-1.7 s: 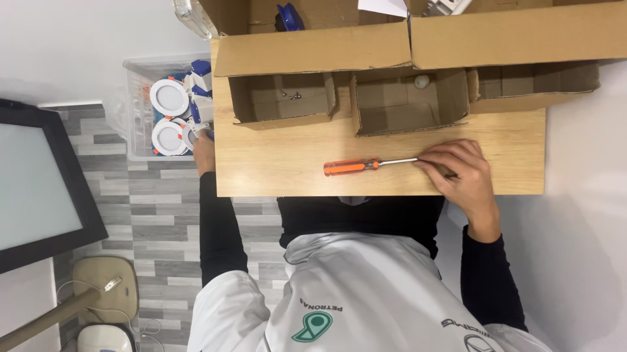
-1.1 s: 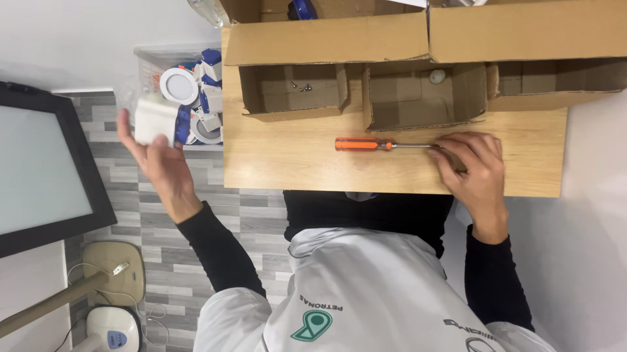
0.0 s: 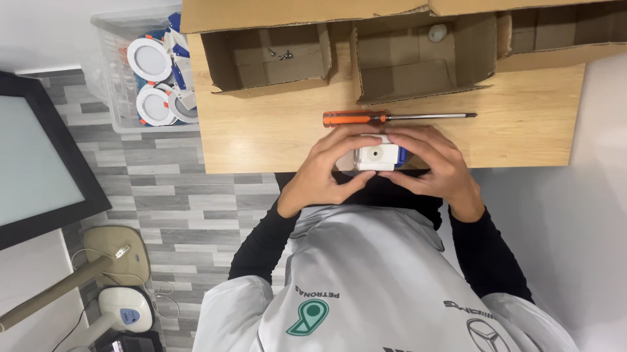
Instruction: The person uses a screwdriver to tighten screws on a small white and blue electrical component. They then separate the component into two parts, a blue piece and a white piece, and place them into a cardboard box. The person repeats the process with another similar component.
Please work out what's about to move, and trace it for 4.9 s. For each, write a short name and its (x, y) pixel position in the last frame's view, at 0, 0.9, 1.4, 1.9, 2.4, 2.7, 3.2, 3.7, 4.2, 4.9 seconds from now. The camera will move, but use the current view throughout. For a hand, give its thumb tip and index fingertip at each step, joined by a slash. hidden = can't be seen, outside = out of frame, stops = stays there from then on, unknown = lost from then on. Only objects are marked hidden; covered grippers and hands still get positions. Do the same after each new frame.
left hand: (376, 172)/(383, 140) (386, 165)/(368, 149) (371, 157)/(387, 162) (385, 174)/(391, 162) (386, 163)/(384, 142) (373, 166)/(393, 159) (389, 182)/(389, 144) (366, 156)/(378, 160) (384, 174)/(369, 146) (384, 153)/(379, 143)

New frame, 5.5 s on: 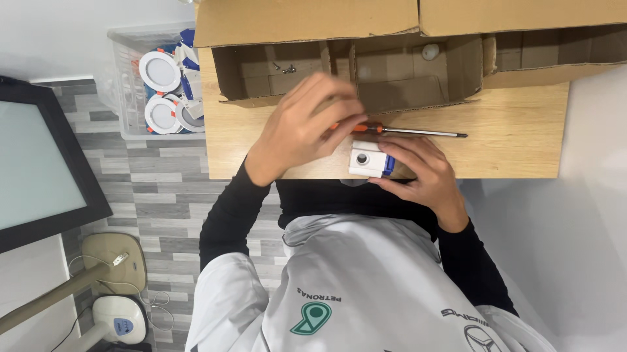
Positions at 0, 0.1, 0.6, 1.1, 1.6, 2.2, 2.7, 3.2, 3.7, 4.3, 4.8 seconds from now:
white and blue electrical component: (371, 159) (372, 158) (370, 158) (373, 159) (373, 159) (364, 152) (355, 141) stops
orange-handled screwdriver: (388, 129) (388, 129) (386, 129) (388, 144) (474, 230) (457, 206) (468, 176) (458, 171) stops
left hand: (364, 116)/(363, 111) (350, 130)/(346, 126) (346, 135)/(352, 123) (341, 162)/(338, 142) (407, 223)/(408, 199) (386, 171)/(380, 141) (373, 155)/(369, 130) stops
right hand: (371, 175)/(379, 145) (371, 172)/(380, 143) (370, 179)/(385, 143) (405, 201)/(408, 184) (436, 236)/(428, 207) (489, 221)/(506, 193) (521, 185)/(520, 173) (523, 174)/(504, 163) (488, 186)/(500, 185) (493, 182)/(505, 174) (497, 173)/(501, 167)

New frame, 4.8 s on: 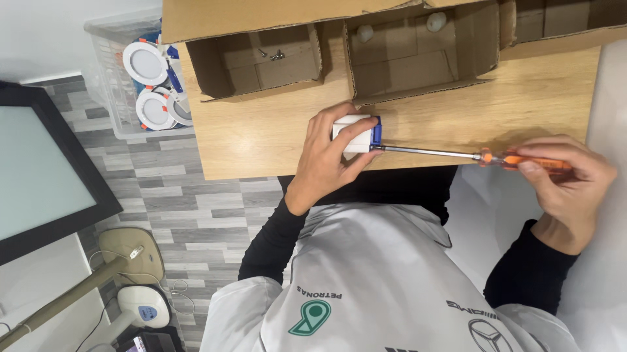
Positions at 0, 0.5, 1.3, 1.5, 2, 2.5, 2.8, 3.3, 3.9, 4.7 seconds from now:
orange-handled screwdriver: (476, 156) (475, 158) (480, 157) (479, 155) (481, 156) (482, 160) (480, 159) (479, 158) (481, 159) (494, 163)
left hand: (381, 149)/(373, 121) (381, 148)/(372, 121) (381, 149)/(372, 120) (382, 149)/(372, 120) (382, 149)/(372, 121) (380, 148)/(372, 120) (381, 148)/(372, 121) (371, 149)/(371, 119) (372, 149)/(367, 118) (372, 157)/(371, 158)
right hand: (519, 157)/(523, 150) (520, 152)/(515, 150) (519, 170)/(536, 161) (522, 173)/(530, 136) (518, 168)/(537, 156) (516, 174)/(538, 163) (536, 147)/(526, 146) (536, 148)/(524, 146) (525, 156)/(529, 146) (546, 176)/(553, 164)

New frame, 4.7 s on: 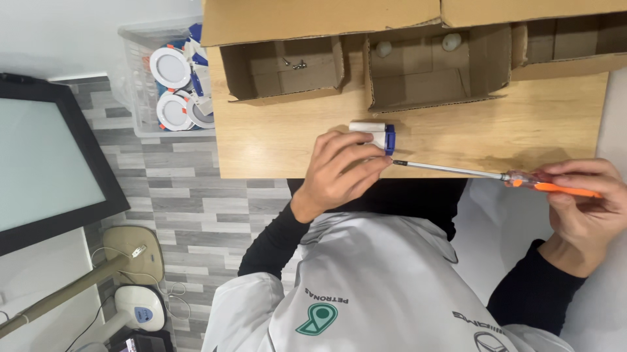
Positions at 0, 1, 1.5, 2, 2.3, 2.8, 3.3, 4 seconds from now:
orange-handled screwdriver: (503, 177) (517, 160) (500, 169) (492, 170) (483, 171) stops
small metal screw: (390, 161) (281, 57) stops
left hand: (386, 161)/(385, 162) (394, 160)/(376, 125) (378, 158)/(383, 141) (393, 164)/(391, 137) stops
right hand: (553, 192)/(561, 180) (583, 184)/(589, 168) (565, 179)/(571, 171) (554, 180)/(557, 168) (527, 176)/(531, 168) (529, 167)/(519, 167) (527, 167)/(519, 164) (528, 171)/(529, 165)

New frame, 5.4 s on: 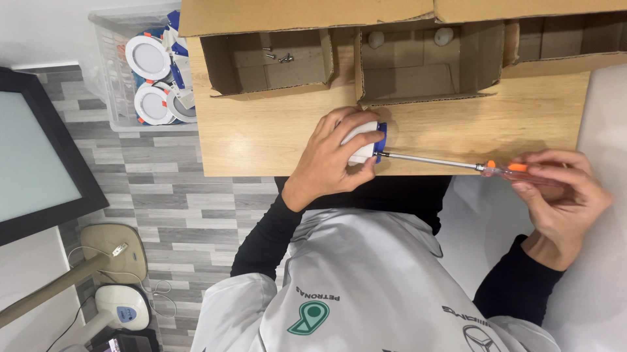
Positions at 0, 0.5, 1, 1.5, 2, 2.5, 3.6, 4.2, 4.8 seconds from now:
orange-handled screwdriver: (478, 167) (476, 169) (476, 168) (476, 169) (481, 169) (488, 174) (509, 158) (495, 164) (485, 170)
small metal screw: (376, 154) (377, 154) (378, 153) (378, 154) (378, 153) (382, 159) (285, 51) stops
left hand: (375, 155)/(380, 137) (374, 157)/(379, 138) (374, 155)/(379, 138) (374, 154)/(378, 138) (377, 153)/(378, 139) (383, 160)/(385, 156) (390, 171)/(370, 121) (388, 163)/(378, 134) (385, 162)/(379, 147)
right hand: (513, 181)/(534, 169) (521, 174)/(529, 166) (522, 163)/(522, 159) (527, 163)/(515, 160) (517, 183)/(527, 173) (524, 189)/(535, 181) (560, 188)/(568, 171) (562, 182)/(562, 167) (551, 186)/(551, 169)

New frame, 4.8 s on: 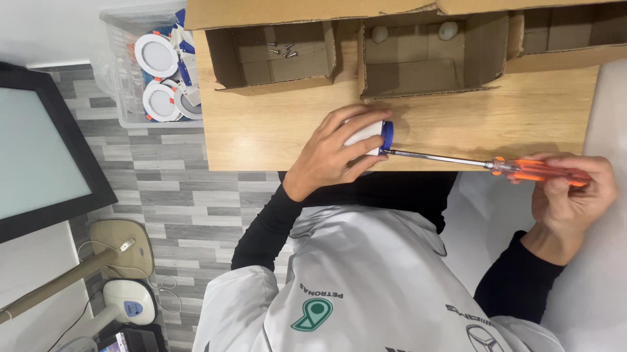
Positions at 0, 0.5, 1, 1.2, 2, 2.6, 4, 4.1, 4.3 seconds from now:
right hand: (556, 182)/(556, 164) (524, 180)/(536, 169) (537, 160)/(522, 163) (522, 180)/(533, 172) (541, 159)/(522, 167) (528, 165)/(525, 163) (511, 181)/(527, 172) (509, 182)/(528, 168) (526, 165)/(519, 159)

